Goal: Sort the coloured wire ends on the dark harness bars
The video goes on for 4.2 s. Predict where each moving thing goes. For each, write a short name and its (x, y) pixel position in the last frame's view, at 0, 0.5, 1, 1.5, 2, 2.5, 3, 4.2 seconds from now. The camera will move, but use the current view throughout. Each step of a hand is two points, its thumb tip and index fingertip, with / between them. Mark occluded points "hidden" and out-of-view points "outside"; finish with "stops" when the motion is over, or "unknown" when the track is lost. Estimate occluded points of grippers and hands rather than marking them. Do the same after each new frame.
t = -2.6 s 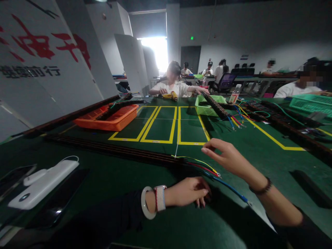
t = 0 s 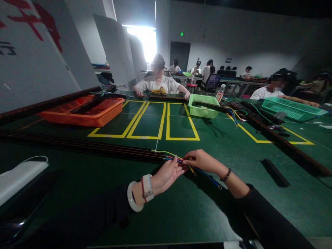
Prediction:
left hand: (179, 157)/(182, 159) (179, 155)/(184, 154) (180, 157)/(184, 159) (179, 156)/(185, 157) (178, 155)/(186, 158) (178, 156)/(182, 160) (179, 156)/(184, 157) (188, 164)/(187, 173)
right hand: (183, 162)/(184, 162) (184, 161)/(187, 164) (188, 148)/(185, 148) (191, 155)/(187, 151) (188, 157)/(184, 155) (187, 157)/(185, 156) (189, 166)/(180, 157) (190, 150)/(187, 143)

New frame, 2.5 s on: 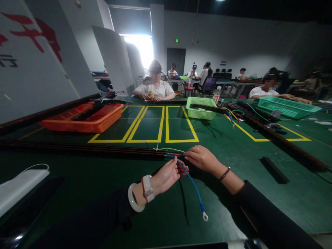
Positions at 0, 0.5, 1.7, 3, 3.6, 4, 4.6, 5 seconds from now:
left hand: (178, 157)/(182, 161) (178, 157)/(183, 158) (188, 165)/(188, 173) (182, 160)/(190, 166) (179, 156)/(184, 160) (179, 159)/(178, 162) (179, 160)/(180, 161) (179, 155)/(186, 160)
right hand: (187, 158)/(185, 157) (189, 167)/(180, 158) (189, 151)/(187, 145) (182, 155)/(181, 157) (183, 161)/(181, 164) (181, 168)/(178, 168) (182, 174)/(184, 171) (189, 157)/(187, 157)

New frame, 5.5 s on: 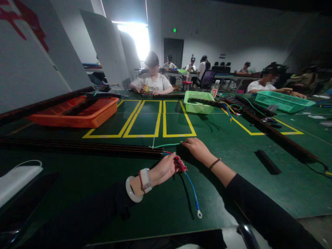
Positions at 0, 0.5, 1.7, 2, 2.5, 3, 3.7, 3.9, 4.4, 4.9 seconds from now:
long dark harness bar with green, red and blue wires: (96, 147) (96, 146) (95, 145) (96, 144) (95, 145) (86, 146) (92, 144) (100, 143) (115, 142) (136, 137)
left hand: (176, 153)/(179, 157) (177, 154)/(179, 158) (175, 151)/(178, 155) (175, 151)/(177, 153) (184, 158)/(185, 163) (187, 166)/(188, 169) (120, 150)/(127, 152) (88, 140)/(102, 141) (104, 136)/(114, 136) (132, 138)/(137, 134)
right hand: (186, 146)/(181, 144) (183, 180)/(181, 164) (182, 159)/(180, 154) (177, 166)/(175, 155) (187, 157)/(181, 153) (181, 151)/(182, 152) (160, 148)/(165, 144) (168, 141)/(171, 136) (167, 147)/(166, 126) (171, 143)/(172, 133)

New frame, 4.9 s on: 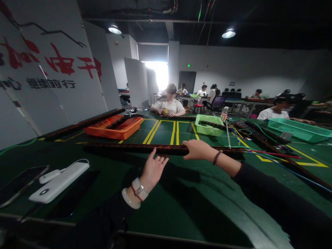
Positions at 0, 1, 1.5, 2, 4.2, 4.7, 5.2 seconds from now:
long dark harness bar with green, red and blue wires: (158, 149) (199, 128) (213, 121) (211, 123) (220, 131) stops
short dark harness bar with yellow and blue wires: (118, 122) (118, 122) (118, 122) (118, 122) hidden hidden (116, 104)
left hand: (157, 149)/(159, 146) (163, 173)/(172, 169) (119, 170)/(134, 166) (101, 174)/(111, 166) unknown

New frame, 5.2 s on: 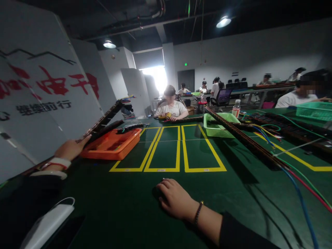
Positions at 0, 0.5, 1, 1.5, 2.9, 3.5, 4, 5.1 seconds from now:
short dark harness bar with yellow and blue wires: (104, 121) (130, 158) (156, 191) (143, 194) (133, 191) stops
left hand: (93, 137)/(84, 146) (87, 193)/(88, 185) (119, 204)/(121, 192) unknown
right hand: (160, 201)/(157, 189) (198, 170)/(194, 155) (221, 180)/(219, 176) (204, 200)/(202, 198) (199, 203)/(196, 199) (203, 220)/(202, 213) (205, 214)/(208, 218) (207, 191)/(206, 190)

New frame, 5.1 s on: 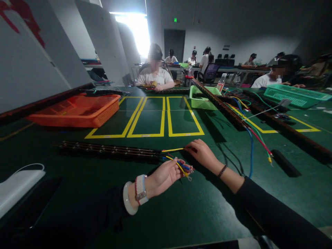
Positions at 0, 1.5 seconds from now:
right hand: (187, 150)/(186, 149) (188, 160)/(181, 157)

